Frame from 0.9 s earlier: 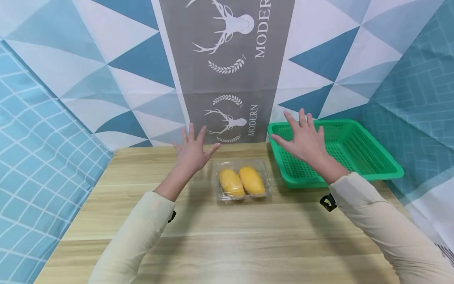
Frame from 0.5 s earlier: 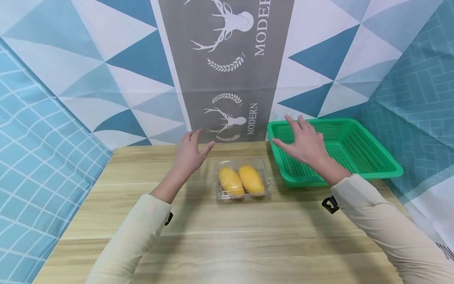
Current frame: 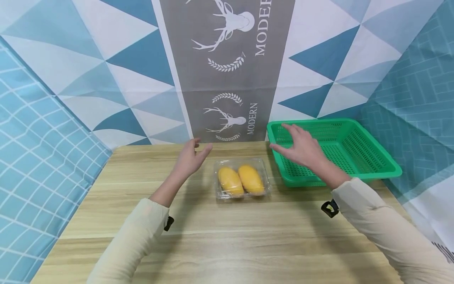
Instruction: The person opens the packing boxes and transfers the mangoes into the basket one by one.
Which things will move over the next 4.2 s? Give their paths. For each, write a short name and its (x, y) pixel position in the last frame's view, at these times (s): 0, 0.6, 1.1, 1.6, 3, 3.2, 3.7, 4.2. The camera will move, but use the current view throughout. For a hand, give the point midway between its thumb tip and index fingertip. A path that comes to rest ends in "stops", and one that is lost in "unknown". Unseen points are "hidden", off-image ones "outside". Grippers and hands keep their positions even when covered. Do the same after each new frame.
left hand: (201, 143) (205, 160) (208, 169) (210, 172) stops
right hand: (274, 134) (265, 144) (250, 156) (237, 170) (217, 191) stops

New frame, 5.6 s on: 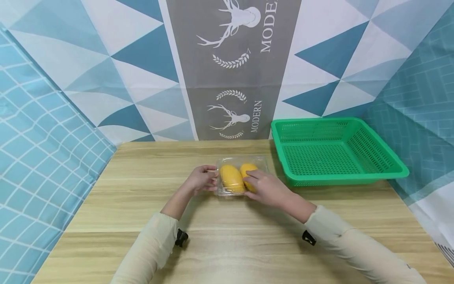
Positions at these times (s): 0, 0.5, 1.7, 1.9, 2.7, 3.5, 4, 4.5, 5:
clear plastic clamshell box: (243, 176) (238, 176) (237, 176) (237, 175) (238, 174) (237, 167) stops
left hand: (213, 172) (208, 171) (208, 170) (208, 169) (204, 159) (205, 146) stops
right hand: (240, 188) (253, 186) (252, 185) (252, 186) (259, 159) (258, 141) (258, 137) (257, 137) (257, 142)

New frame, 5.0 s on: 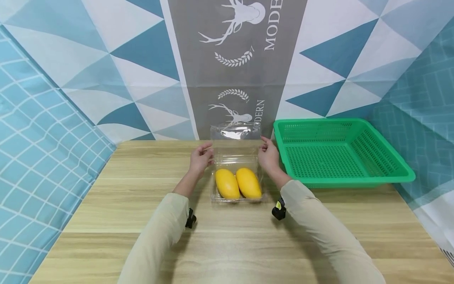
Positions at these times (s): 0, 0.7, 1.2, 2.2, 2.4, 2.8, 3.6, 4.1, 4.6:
left hand: (208, 147) (209, 150) (209, 152) (209, 155) (207, 157) (205, 159) (208, 168) (209, 171) (208, 173)
right hand: (259, 143) (257, 146) (257, 148) (255, 151) (255, 151) (254, 151) (252, 159) (245, 168) (240, 174)

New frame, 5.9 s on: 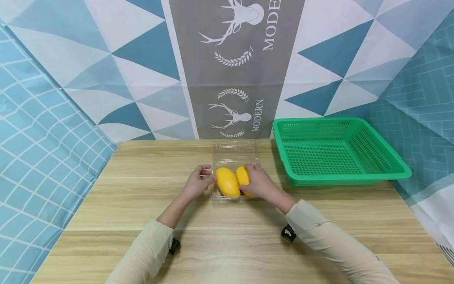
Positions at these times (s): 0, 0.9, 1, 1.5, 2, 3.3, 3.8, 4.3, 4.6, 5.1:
yellow mango: (247, 181) (247, 181) (247, 181) (247, 180) (247, 177) (249, 169) (252, 165) (256, 162) (258, 160) (263, 158)
right hand: (239, 177) (237, 177) (237, 176) (237, 177) (238, 174) (241, 163) (244, 161) (248, 157) (251, 155) (255, 152)

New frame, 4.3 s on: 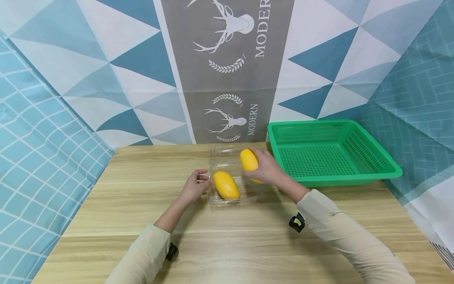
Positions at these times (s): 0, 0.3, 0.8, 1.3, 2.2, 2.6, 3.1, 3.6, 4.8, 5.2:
yellow mango: (251, 165) (253, 163) (257, 160) (262, 158) (276, 153) (282, 152) (288, 151) (296, 152) (306, 153) (309, 153)
right hand: (243, 160) (245, 158) (250, 155) (255, 153) (269, 147) (277, 145) (283, 144) (290, 144) (300, 146) (304, 146)

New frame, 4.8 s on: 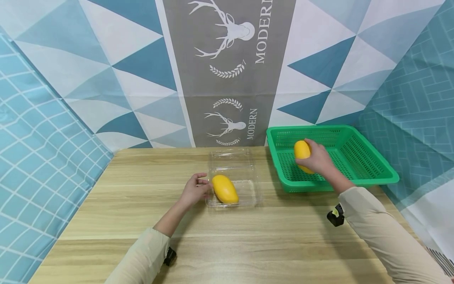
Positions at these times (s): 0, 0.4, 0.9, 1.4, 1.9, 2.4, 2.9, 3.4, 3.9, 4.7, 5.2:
yellow mango: (304, 157) (308, 157) (310, 159) (312, 159) (314, 161) (314, 162) (314, 163) stops
right hand: (299, 150) (303, 150) (305, 151) (307, 152) (309, 154) (309, 155) (310, 156) stops

